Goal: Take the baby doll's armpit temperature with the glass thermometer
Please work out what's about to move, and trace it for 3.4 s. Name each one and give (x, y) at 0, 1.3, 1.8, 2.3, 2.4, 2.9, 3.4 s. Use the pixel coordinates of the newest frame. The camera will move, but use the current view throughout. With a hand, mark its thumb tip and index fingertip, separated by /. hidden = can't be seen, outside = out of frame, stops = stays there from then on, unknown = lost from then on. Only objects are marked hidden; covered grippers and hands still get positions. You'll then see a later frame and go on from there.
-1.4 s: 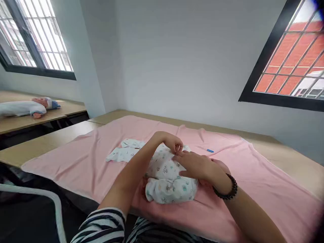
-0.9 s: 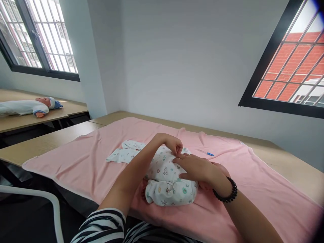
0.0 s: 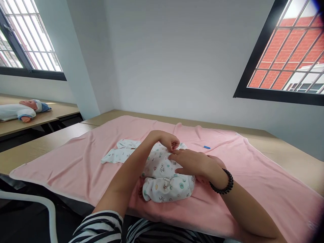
glass thermometer with blue end: (201, 146) (201, 146) (201, 146) (204, 137) (205, 128) (208, 104) (194, 111)
left hand: (170, 152)/(173, 149) (171, 110)/(165, 106) unknown
right hand: (178, 171)/(174, 165) (232, 112)/(233, 110) (203, 138)/(204, 137) (203, 135)/(202, 135) (205, 129)/(204, 130) (204, 112)/(201, 108) (212, 111)/(214, 107)

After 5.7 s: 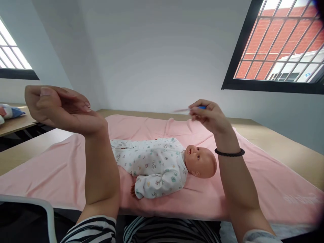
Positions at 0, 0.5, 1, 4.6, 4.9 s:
glass thermometer with blue end: (190, 109) (276, 87) (187, 118) (245, 101) (192, 111)
right hand: (200, 106)/(196, 106) (232, 96)/(228, 92) (190, 120)/(188, 115) (229, 101)/(216, 106) (198, 110)/(199, 109)

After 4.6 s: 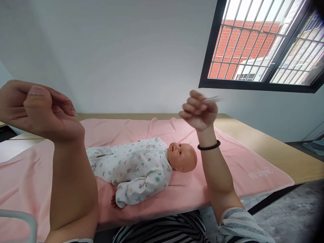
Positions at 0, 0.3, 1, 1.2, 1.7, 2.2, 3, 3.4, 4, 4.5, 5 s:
glass thermometer with blue end: (210, 100) (168, 111) (156, 100) (157, 98) (149, 88) (143, 88) (142, 99) (143, 98) (147, 107) (175, 137) (176, 137)
right hand: (197, 100)/(189, 105) (172, 110)/(174, 109) (175, 97)/(174, 94) (182, 97)/(187, 91) (177, 103)/(186, 89) (177, 108)/(188, 85) (189, 98)/(189, 100) (188, 97)/(187, 98) (176, 107)/(178, 106) (180, 135)/(183, 134) (181, 135)/(181, 133)

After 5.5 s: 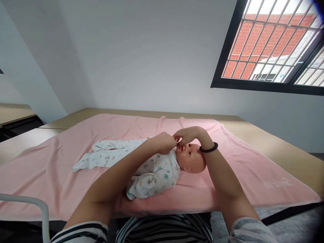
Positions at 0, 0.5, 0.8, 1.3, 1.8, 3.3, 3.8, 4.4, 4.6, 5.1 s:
white patterned baby onesie: (147, 163) (147, 164) (148, 164) (146, 163) (140, 164) stops
left hand: (166, 147)/(166, 150) (167, 144)/(166, 146) (167, 142)/(166, 146) (160, 148)/(164, 145) (155, 149)/(157, 150) (155, 156)/(158, 151) (155, 153)/(159, 150) (155, 149)/(156, 146) (156, 149)/(156, 148) (157, 151)/(156, 149)
right hand: (180, 147)/(175, 147) (176, 145)/(180, 144) (175, 146)/(181, 142) (175, 144)/(175, 145) (167, 149)/(168, 152) (162, 150)/(165, 153) (162, 149)/(163, 153) stops

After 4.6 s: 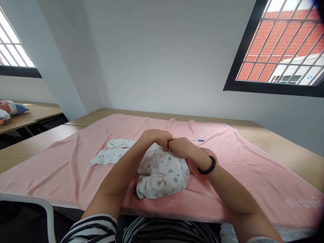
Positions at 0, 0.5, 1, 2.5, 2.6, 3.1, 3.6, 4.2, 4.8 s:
left hand: (166, 151)/(166, 149) (167, 153)/(166, 150) (166, 152)/(166, 150) (153, 154)/(157, 150) (154, 155)/(157, 151) (152, 158)/(156, 153) (152, 156)/(157, 152) (153, 153)/(157, 152) (152, 150)/(157, 150)
right hand: (172, 149)/(173, 153) (173, 149)/(173, 153) (173, 150)/(173, 153) (161, 150)/(160, 154) stops

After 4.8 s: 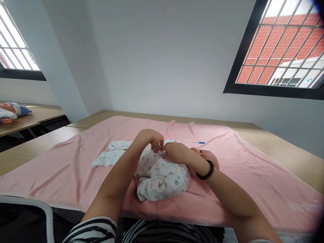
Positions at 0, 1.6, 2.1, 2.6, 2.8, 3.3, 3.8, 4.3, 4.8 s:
glass thermometer with blue end: (196, 142) (196, 142) (196, 142) (196, 142) (196, 142) (196, 142) (196, 142) (193, 139) (179, 140)
white patterned baby onesie: (155, 165) (154, 173) stops
left hand: (153, 152)/(158, 152) (154, 159)/(159, 159) unknown
right hand: (163, 155)/(164, 156) (187, 164)/(178, 163) (186, 153)/(178, 148) (189, 153)/(179, 147) (190, 152)/(180, 146) (187, 145)/(180, 141) (199, 144)/(196, 139) (202, 139)/(201, 138) (189, 137)/(193, 137)

